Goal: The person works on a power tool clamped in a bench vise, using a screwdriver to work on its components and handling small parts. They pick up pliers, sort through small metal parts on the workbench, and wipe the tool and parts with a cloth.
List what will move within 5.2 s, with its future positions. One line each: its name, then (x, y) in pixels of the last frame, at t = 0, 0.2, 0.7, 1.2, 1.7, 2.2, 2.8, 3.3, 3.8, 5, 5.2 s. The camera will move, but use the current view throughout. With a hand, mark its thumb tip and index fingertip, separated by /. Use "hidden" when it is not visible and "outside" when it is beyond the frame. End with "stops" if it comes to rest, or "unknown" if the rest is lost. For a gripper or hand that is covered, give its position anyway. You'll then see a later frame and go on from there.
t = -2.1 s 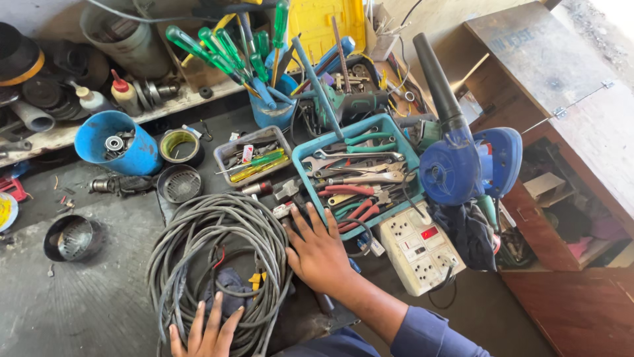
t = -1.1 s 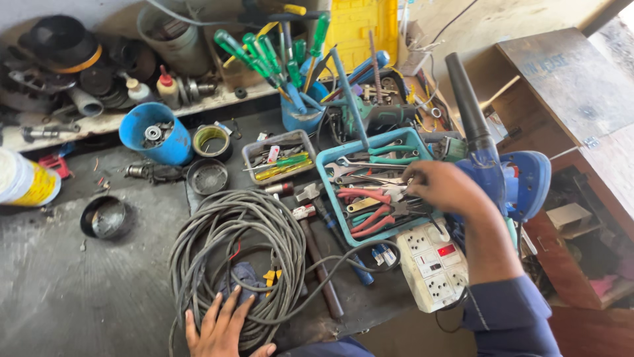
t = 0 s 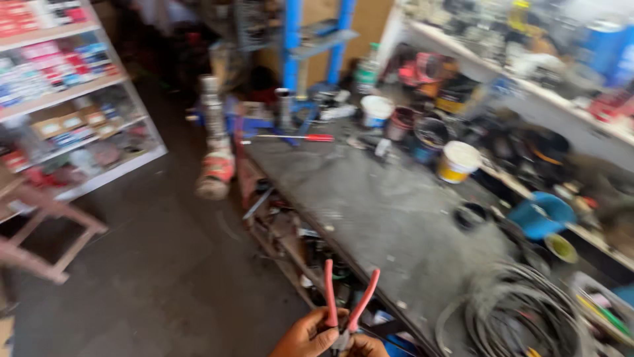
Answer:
red-handled circlip pliers: (345, 315) (284, 318) (233, 259) (187, 178) (171, 101) (201, 111) (189, 90) (192, 59) (190, 48) (199, 37) (197, 36)
left hand: (342, 325)/(352, 309) (272, 316)/(281, 298) (224, 262)/(235, 251) (171, 203)/(176, 210) (162, 138)/(172, 135) (195, 86)/(222, 88) (198, 97)/(204, 96) (199, 104)/(208, 105) (200, 107)/(207, 109) stops
right hand: (330, 348)/(326, 337) (276, 341)/(281, 339) (235, 245)/(234, 216) (178, 133)/(179, 126) (176, 92)/(216, 87) (199, 105)/(246, 111) (164, 66)/(219, 91) (157, 22)/(199, 42) (164, 14)/(198, 33) (186, 7)/(222, 33) (184, 4)/(220, 30)

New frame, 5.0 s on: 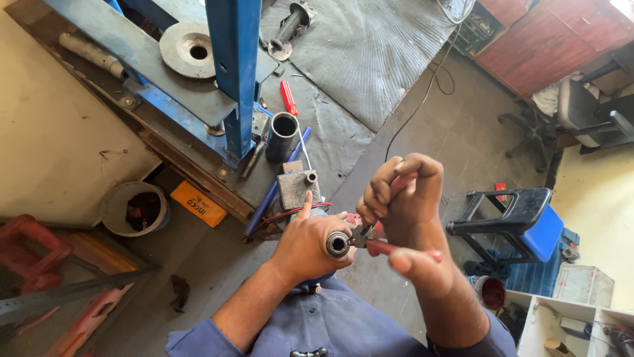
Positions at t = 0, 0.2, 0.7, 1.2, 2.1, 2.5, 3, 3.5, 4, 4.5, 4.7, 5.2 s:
red-handled circlip pliers: (384, 233) (381, 238) (374, 220) (371, 250) (385, 245) (425, 217) (440, 194) (424, 167) (423, 161) (419, 141) (415, 129) (408, 121)
short dark metal sleeve: (338, 243) (338, 243) (338, 243) (338, 243) (338, 243) (338, 243) (338, 243) (334, 251) (326, 251) (326, 168) (329, 156) (334, 133)
small metal circlip: hidden hidden hidden hidden hidden (357, 227) (372, 223) (370, 208) (372, 202) (364, 168) (361, 156) (357, 146)
left hand: (350, 254)/(347, 240) (350, 252)/(349, 237) (351, 254)/(346, 238) (348, 258)/(347, 240) (353, 250)/(350, 238) (352, 251)/(351, 238) (358, 266)/(355, 215) (336, 263)/(342, 232) (343, 267)/(341, 227) (346, 179)/(346, 150) (337, 149)/(342, 131) (352, 125)/(358, 102)
right hand: (399, 260)/(401, 168) (390, 273)/(392, 176) (386, 222)/(385, 153) (354, 291)/(373, 196) (415, 238)/(423, 198) (494, 194)/(473, 171) (498, 169)/(472, 156) (457, 136)/(438, 131) (452, 129)/(433, 120) (447, 114)/(433, 104) (437, 107)/(432, 95) (417, 100)/(420, 83)

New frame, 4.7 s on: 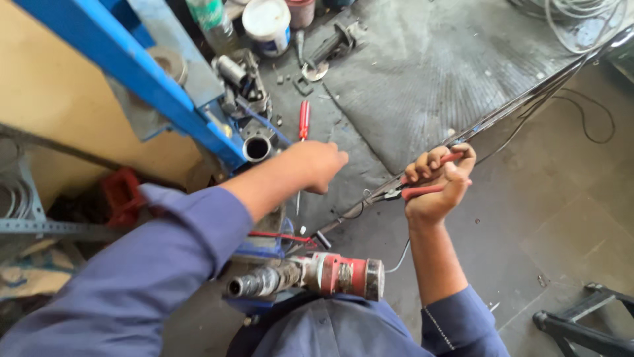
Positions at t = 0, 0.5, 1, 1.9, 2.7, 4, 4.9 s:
red-handled circlip pliers: (416, 185) (403, 177) (361, 120) (373, 122) (384, 111) (374, 116) (374, 116)
short dark metal sleeve: (305, 189) (338, 164) stops
small metal circlip: (368, 196) (364, 185) (346, 150) (346, 155) (347, 145) stops
left hand: (322, 183)/(337, 166) (338, 163)/(353, 139) (118, 269)/(130, 263) outside outside outside/(263, 355) (565, 289)/(591, 282)
right hand: (453, 165)/(456, 148) (422, 151)/(438, 130) (342, 89)/(358, 55) (387, 75)/(385, 60) (425, 64)/(415, 54) (372, 294)/(374, 280) (572, 277)/(576, 262)

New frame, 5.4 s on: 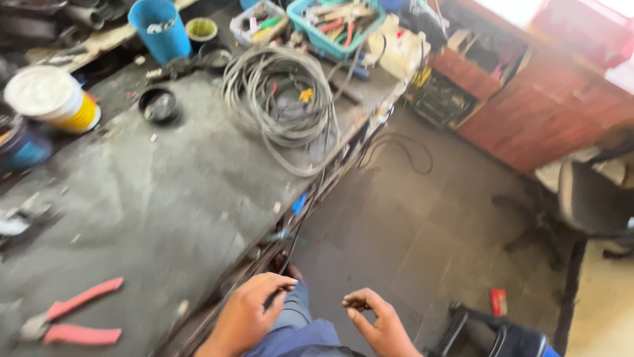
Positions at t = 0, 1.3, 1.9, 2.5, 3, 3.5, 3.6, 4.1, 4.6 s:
small yellow screwdriver: hidden hidden (311, 125) outside outside outside outside outside outside
left hand: (283, 294)/(290, 281) (273, 37)/(259, 24) (321, 113)/(303, 111) outside outside outside outside unknown
right hand: (349, 310)/(346, 300) (384, 91)/(385, 80) (335, 115)/(313, 92) outside outside outside outside outside outside

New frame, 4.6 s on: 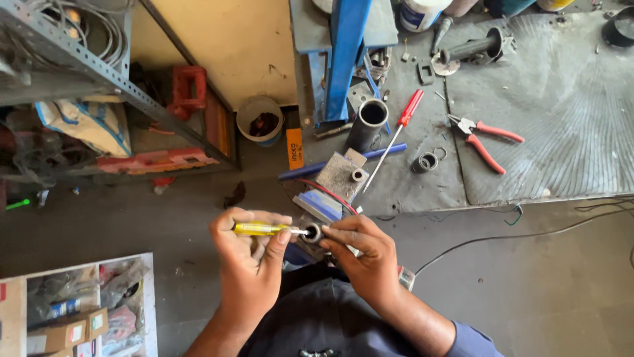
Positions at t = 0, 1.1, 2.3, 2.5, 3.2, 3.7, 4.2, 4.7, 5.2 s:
small yellow screwdriver: (267, 229) (247, 230) (285, 202) (292, 199) (313, 215) (322, 200) (301, 187) (278, 173) (252, 158)
left hand: (287, 234)/(255, 214) (260, 235)/(223, 212) (294, 214)/(290, 181) (298, 215)/(300, 177) (316, 231)/(336, 202) (321, 219)/(346, 187) (306, 237)/(340, 224) (342, 252)/(375, 237) (264, 178)/(263, 137)
right hand: (325, 244)/(326, 227) (443, 152)/(448, 142) (310, 247)/(323, 243) (312, 253)/(326, 250) (319, 255)/(307, 238) (313, 259)/(304, 251) (311, 252)/(313, 231) (327, 243)/(320, 212) (354, 263)/(311, 277)

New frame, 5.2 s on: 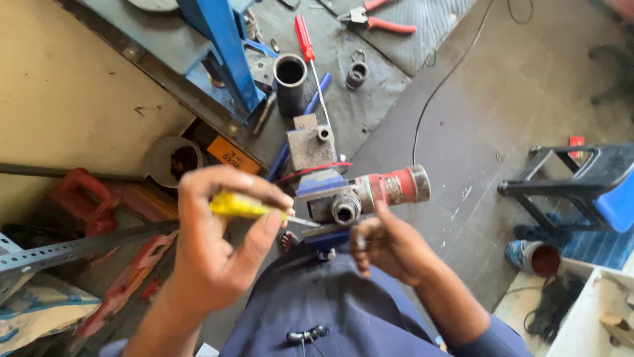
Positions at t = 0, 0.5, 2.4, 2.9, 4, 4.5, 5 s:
small yellow screwdriver: (253, 209) (297, 261) (426, 276) (564, 327) (568, 298) (458, 260) (426, 209)
left hand: (278, 214)/(244, 183) (315, 262)/(276, 248) (425, 248)/(406, 239) (606, 329)/(605, 303) (565, 295)/(569, 269) (462, 255)/(443, 238) (431, 203)/(406, 194)
right hand: (385, 201)/(366, 243) (368, 170)/(369, 195) (474, 307)/(454, 301) (537, 334)/(517, 328) (553, 315)/(538, 314) (478, 238)/(487, 256) (487, 134)/(482, 131)

